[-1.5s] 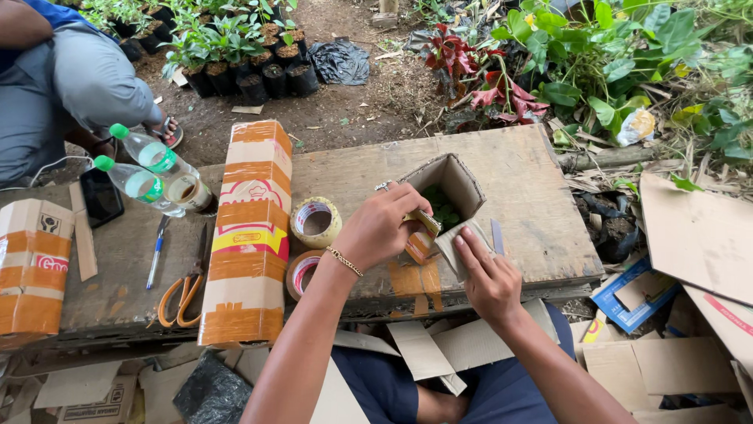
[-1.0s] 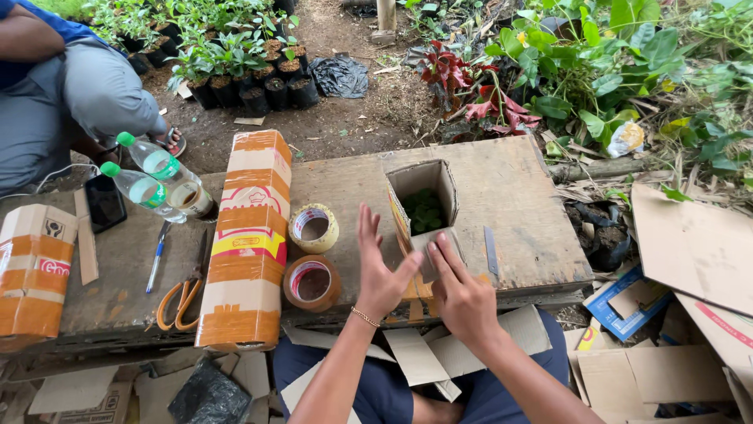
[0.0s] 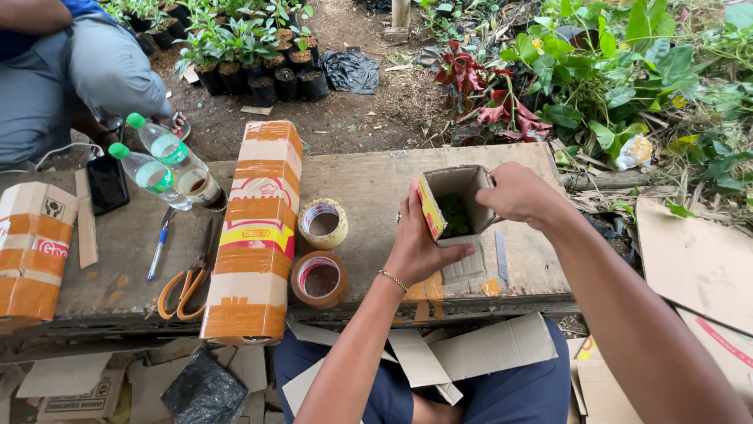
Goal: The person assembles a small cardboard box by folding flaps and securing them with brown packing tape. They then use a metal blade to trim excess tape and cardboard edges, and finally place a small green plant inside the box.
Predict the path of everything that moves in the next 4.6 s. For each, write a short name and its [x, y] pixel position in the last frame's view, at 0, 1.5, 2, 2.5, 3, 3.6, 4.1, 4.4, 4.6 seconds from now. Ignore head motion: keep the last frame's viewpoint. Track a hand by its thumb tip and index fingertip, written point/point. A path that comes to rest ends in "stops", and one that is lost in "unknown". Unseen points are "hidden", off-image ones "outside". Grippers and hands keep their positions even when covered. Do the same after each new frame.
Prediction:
small open cardboard box with a green plant: [454, 216] [458, 217] [456, 203] stops
thin metal blade: [501, 258] [501, 258] [503, 258] [505, 258] [507, 257] [506, 232] hidden hidden hidden
left hand: [471, 254]/[410, 177] [468, 256]/[423, 172] [426, 207]/[399, 169] [442, 228]/[459, 190] [429, 215]/[445, 210] [430, 223]/[446, 210] [432, 220]/[440, 206] stops
right hand: [482, 196]/[486, 204] [491, 205]/[489, 205] [464, 224]/[461, 226] [504, 233]/[487, 234] [512, 276]/[533, 282] [508, 231]/[498, 237] [468, 230]/[466, 204] [468, 227]/[466, 207] [468, 227]/[465, 210]

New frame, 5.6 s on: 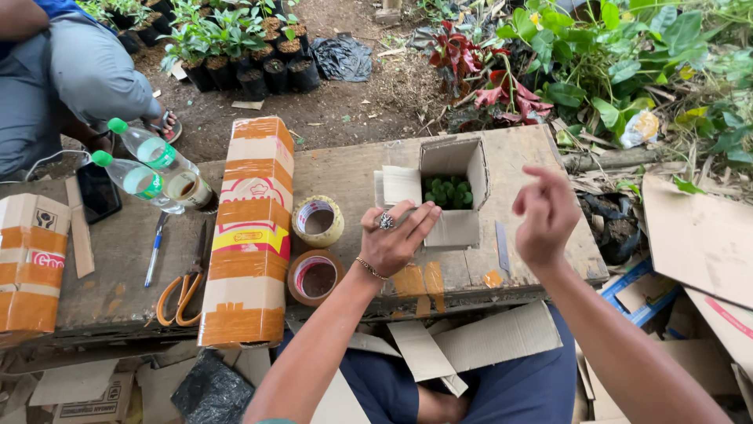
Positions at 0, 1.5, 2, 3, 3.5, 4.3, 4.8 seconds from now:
small open cardboard box with a green plant: [448, 197] [464, 209] [464, 211] [443, 203] [446, 197] [452, 197] [455, 196]
left hand: [421, 220]/[435, 209] [443, 174]/[444, 165] [447, 177]/[452, 165] [451, 163]/[453, 140] [423, 252]/[387, 224] [462, 224]/[436, 186] [467, 223]/[433, 190]
right hand: [523, 191]/[515, 169] [477, 183]/[498, 178] [482, 190]/[486, 190] [485, 202]/[473, 197] [478, 222]/[469, 218] [468, 228]/[490, 188] [487, 172]/[495, 180]

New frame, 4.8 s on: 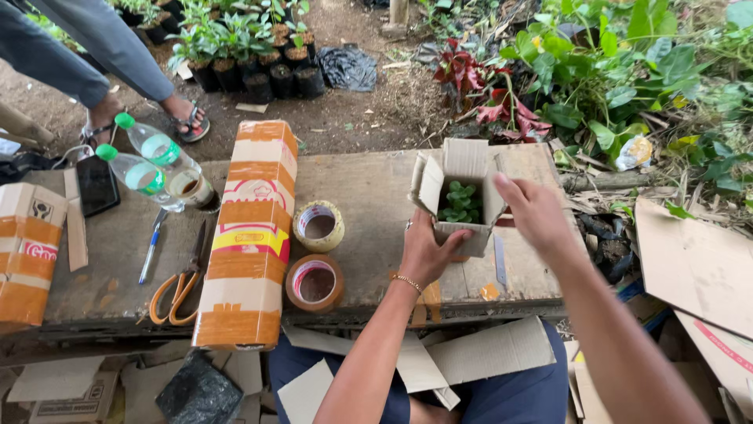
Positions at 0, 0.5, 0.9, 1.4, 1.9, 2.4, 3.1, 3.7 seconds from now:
left hand: [472, 232]/[438, 197] [473, 230]/[440, 208] [473, 232]/[442, 196] [469, 228]/[441, 196] [469, 233]/[446, 192] [434, 206]/[427, 179] [478, 241]/[452, 178] [466, 245]/[442, 175]
right hand: [493, 181]/[500, 190] [494, 188]/[503, 188] [504, 189]/[502, 183] [510, 196]/[506, 185] [508, 206]/[496, 203] [480, 233]/[475, 230] [482, 213]/[491, 178] [465, 249]/[488, 166]

